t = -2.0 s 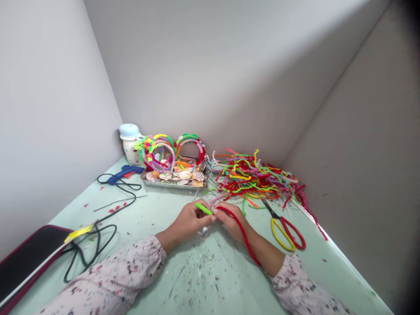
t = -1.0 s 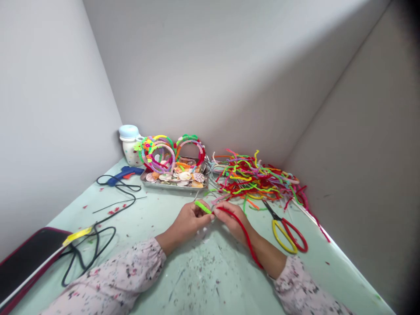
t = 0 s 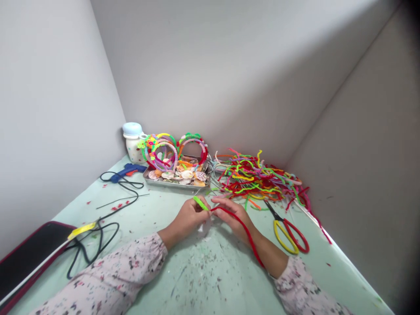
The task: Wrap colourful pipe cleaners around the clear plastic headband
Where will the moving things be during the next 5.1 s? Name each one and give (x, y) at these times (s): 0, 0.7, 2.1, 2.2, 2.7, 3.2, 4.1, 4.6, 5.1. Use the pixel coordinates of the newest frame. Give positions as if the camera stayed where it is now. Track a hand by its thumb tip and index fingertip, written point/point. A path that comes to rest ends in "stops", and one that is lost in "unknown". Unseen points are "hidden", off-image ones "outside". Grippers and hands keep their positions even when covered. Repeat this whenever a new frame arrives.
long red pipe cleaner: (245, 228) (240, 229) (240, 238) (237, 236) (238, 236) (239, 239) (235, 225) (249, 227) (238, 230)
pink pipe cleaner: (223, 196) (228, 184) (303, 151) (316, 137) (330, 87) (299, 114) (260, 147) stops
left hand: (212, 214)/(209, 213) (208, 213)/(206, 212) (207, 215)/(206, 212) (206, 215)/(206, 211) (207, 215)/(207, 212) (207, 216)/(208, 214) (208, 204)/(205, 205) (213, 208)/(211, 210) (211, 204)/(210, 210)
right hand: (217, 210)/(213, 200) (223, 200)/(229, 181) (315, 144)/(317, 145) (333, 126)/(338, 124) (325, 93)/(323, 92) unknown

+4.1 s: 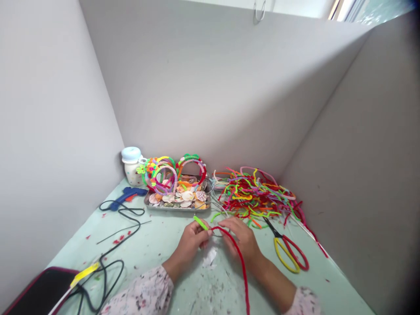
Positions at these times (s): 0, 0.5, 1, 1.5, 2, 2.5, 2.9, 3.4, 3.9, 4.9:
clear headband with green wrapping: (205, 227) (212, 230) (211, 228) (213, 232) (213, 231) (216, 233) (216, 230) (215, 230) (216, 229) (214, 232)
long red pipe cleaner: (240, 254) (254, 254) (243, 257) (247, 259) (246, 259) (245, 260) (250, 258) (252, 259) (251, 260) (250, 262)
left hand: (213, 232)/(210, 232) (218, 236)/(216, 237) (215, 232)/(215, 237) (213, 228)/(212, 234) (213, 227)/(212, 235) (210, 225)/(209, 232) (218, 235)/(216, 237) (216, 236)/(215, 238) (215, 237)/(214, 238) (213, 228)/(212, 235)
right hand: (225, 233)/(218, 226) (223, 234)/(218, 236) (220, 238)/(218, 239) (220, 237)/(217, 239) (220, 235)/(219, 239) (223, 234)/(223, 240) (224, 233)/(224, 239) (223, 234)/(221, 238) (223, 233)/(222, 236) (223, 235)/(221, 241)

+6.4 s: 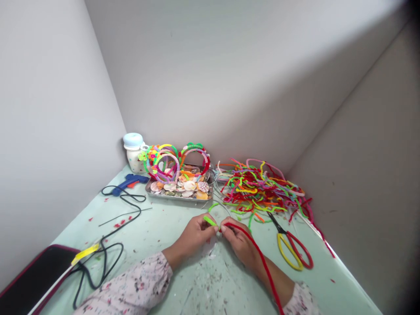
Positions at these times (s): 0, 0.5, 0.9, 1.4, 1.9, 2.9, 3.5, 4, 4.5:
long red pipe cleaner: (261, 255) (259, 254) (250, 253) (254, 252) (263, 245) (268, 212) (261, 205) (268, 211) (271, 221)
left hand: (219, 228)/(216, 231) (218, 226)/(215, 230) (216, 222)/(214, 225) (216, 222)/(214, 225) (216, 221)/(214, 226) (216, 221)/(214, 226) (214, 218)/(213, 227) stops
right hand: (224, 226)/(223, 234) (223, 226)/(223, 234) (222, 227)/(223, 229) (223, 227)/(223, 229) (223, 227)/(221, 228) (222, 227)/(220, 225) stops

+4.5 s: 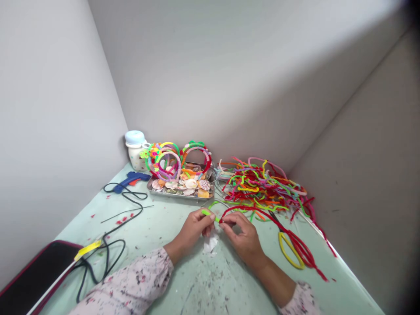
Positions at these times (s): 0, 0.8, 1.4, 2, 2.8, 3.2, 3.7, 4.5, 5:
long red pipe cleaner: (273, 220) (256, 198) (269, 206) (259, 201) (256, 201) (256, 200) (256, 201) (251, 198) (249, 199)

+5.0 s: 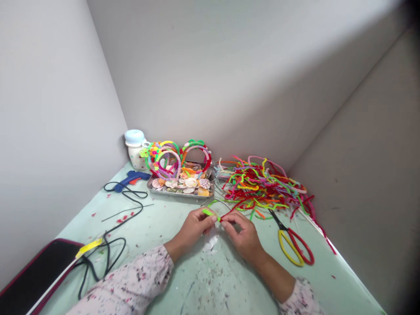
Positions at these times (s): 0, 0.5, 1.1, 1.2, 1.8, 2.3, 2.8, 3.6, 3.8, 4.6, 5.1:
long red pipe cleaner: (248, 197) (248, 197) (244, 199) (235, 207) (235, 208) (235, 208) (235, 208) (220, 222) stops

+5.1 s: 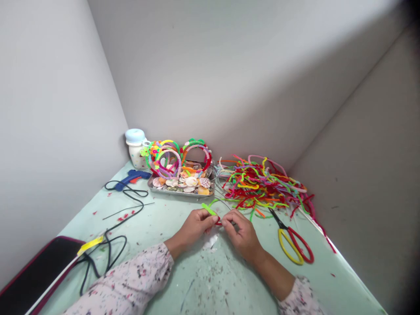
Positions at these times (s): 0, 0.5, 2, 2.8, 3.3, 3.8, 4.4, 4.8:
long red pipe cleaner: (219, 222) (219, 222) (222, 221) (221, 218) (262, 231) (253, 235) (229, 229) (227, 225)
left hand: (218, 217)/(214, 227) (218, 217)/(214, 226) (222, 224)/(223, 220) (211, 211)/(214, 209) (211, 212)/(214, 209) (213, 214)/(216, 212) (217, 219)/(221, 219) (218, 220)/(219, 220)
right hand: (225, 221)/(224, 226) (225, 224)/(222, 225) (228, 221)/(223, 214) (229, 218)/(222, 216) (262, 221)/(249, 226) (304, 194)/(284, 199) (231, 220)/(229, 218) (222, 224)/(223, 222)

